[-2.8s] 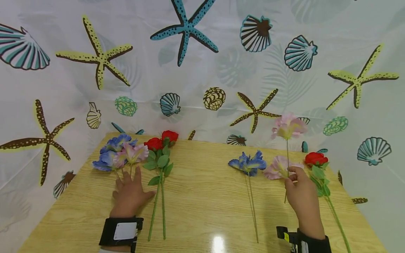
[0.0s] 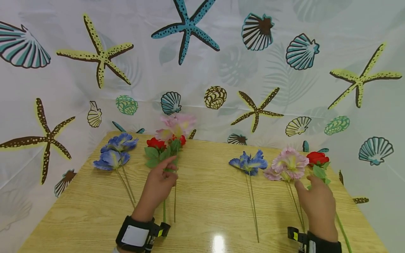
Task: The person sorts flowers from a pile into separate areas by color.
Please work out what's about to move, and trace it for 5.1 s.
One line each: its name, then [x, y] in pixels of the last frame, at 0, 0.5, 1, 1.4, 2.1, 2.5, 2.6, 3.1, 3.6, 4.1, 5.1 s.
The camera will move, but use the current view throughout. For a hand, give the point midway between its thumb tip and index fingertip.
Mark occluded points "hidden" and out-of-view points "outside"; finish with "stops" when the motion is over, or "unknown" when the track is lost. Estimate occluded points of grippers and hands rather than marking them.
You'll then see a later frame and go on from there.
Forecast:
pink flower: [177, 133] [192, 134] [199, 137] [189, 135] [195, 133] [213, 128] [220, 126] [280, 125] [302, 139] [296, 153] [299, 151]
red rose: [172, 151] [172, 151] [172, 151] [172, 151] [172, 151] [172, 151] [172, 151] [172, 151] [172, 151] [172, 151] [166, 158]
left hand: [179, 163] [195, 168] [202, 172] [200, 169] [200, 166] [189, 169] [187, 170] [173, 168] [163, 172] [162, 178] [160, 185]
right hand: [298, 176] [265, 165] [229, 172] [203, 191] [208, 191] [223, 182] [230, 179] [278, 173] [303, 187] [304, 206] [304, 191]

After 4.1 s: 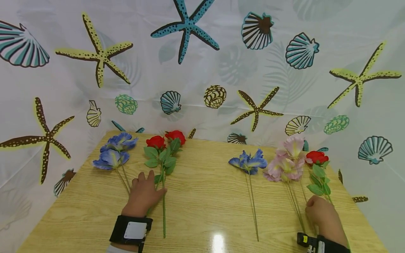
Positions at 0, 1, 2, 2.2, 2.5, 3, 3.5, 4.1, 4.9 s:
red rose: [169, 157] [167, 158] [169, 148] [173, 144] [184, 143] [202, 141] [226, 150] [235, 158] [248, 157]
left hand: [161, 178] [160, 185] [166, 177] [171, 175] [182, 174] [202, 176] [223, 188] [229, 197] [230, 198]
right hand: [303, 205] [304, 190] [305, 179] [303, 177] [297, 172] [272, 162] [239, 166] [230, 170] [248, 168]

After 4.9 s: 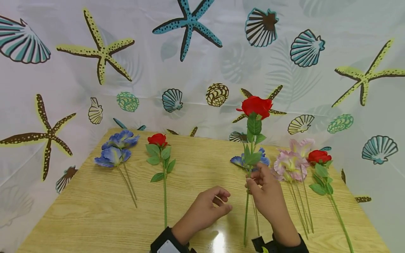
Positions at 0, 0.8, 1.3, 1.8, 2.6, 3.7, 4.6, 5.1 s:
red rose: [251, 157] [331, 169] [348, 188] [343, 191] [335, 194] stops
red rose: [163, 165] [163, 165] [163, 165] [163, 165] [163, 165] [179, 163] [215, 157] [229, 161]
left hand: [232, 197] [206, 177] [193, 173] [188, 175] [169, 189] [176, 184] [213, 185] [222, 192]
right hand: [250, 167] [332, 184] [350, 207] unknown

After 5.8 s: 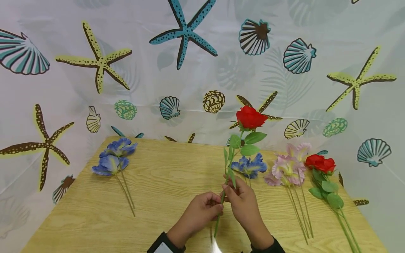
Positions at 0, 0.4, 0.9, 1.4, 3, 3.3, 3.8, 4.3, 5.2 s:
red rose: [233, 156] [236, 154] [243, 150] [260, 149] [333, 194] [341, 186] [340, 197] stops
blue flower: [112, 167] [112, 167] [112, 167] [112, 167] [118, 168] [124, 166] [128, 164] [131, 154] [191, 143]
left hand: [224, 201] [225, 203] [221, 199] [186, 182] [134, 186] [135, 185] [137, 183] [139, 180] [187, 175]
right hand: [223, 177] [226, 177] [232, 174] [255, 169] [345, 217] [350, 214] [344, 222] [355, 211] [282, 168]

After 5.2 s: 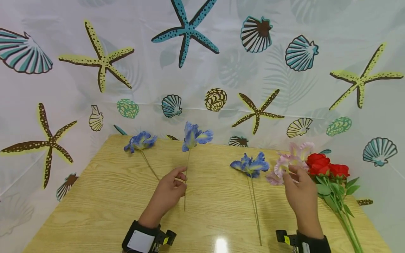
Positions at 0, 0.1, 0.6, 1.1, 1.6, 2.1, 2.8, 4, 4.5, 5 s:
blue flower: [194, 141] [199, 141] [219, 148] [229, 154] [230, 154] [254, 150] [256, 162] [223, 178] stops
blue flower: [141, 145] [141, 145] [141, 145] [141, 145] [141, 145] [141, 145] [141, 145] [140, 144] [140, 146] [154, 146]
left hand: [189, 173] [195, 175] [215, 187] [226, 200] [228, 200] [209, 189] [176, 186] [166, 190] [150, 190] [149, 191]
right hand: [284, 166] [273, 165] [232, 172] [226, 177] [228, 177] [249, 167] [257, 175] [256, 178] [246, 180] [247, 179]

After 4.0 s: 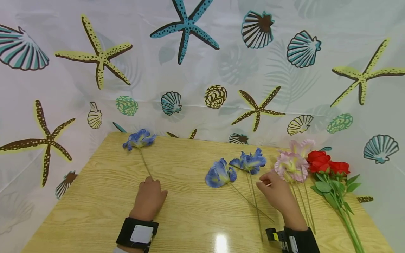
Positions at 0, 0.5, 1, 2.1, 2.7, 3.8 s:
blue flower: [139, 143] [139, 144] [153, 144] [225, 129] [248, 136] hidden
left hand: [166, 188] [150, 188] [149, 189] [215, 190] [229, 203] unknown
right hand: [256, 176] [246, 178] [247, 177] [241, 164] [237, 167] unknown

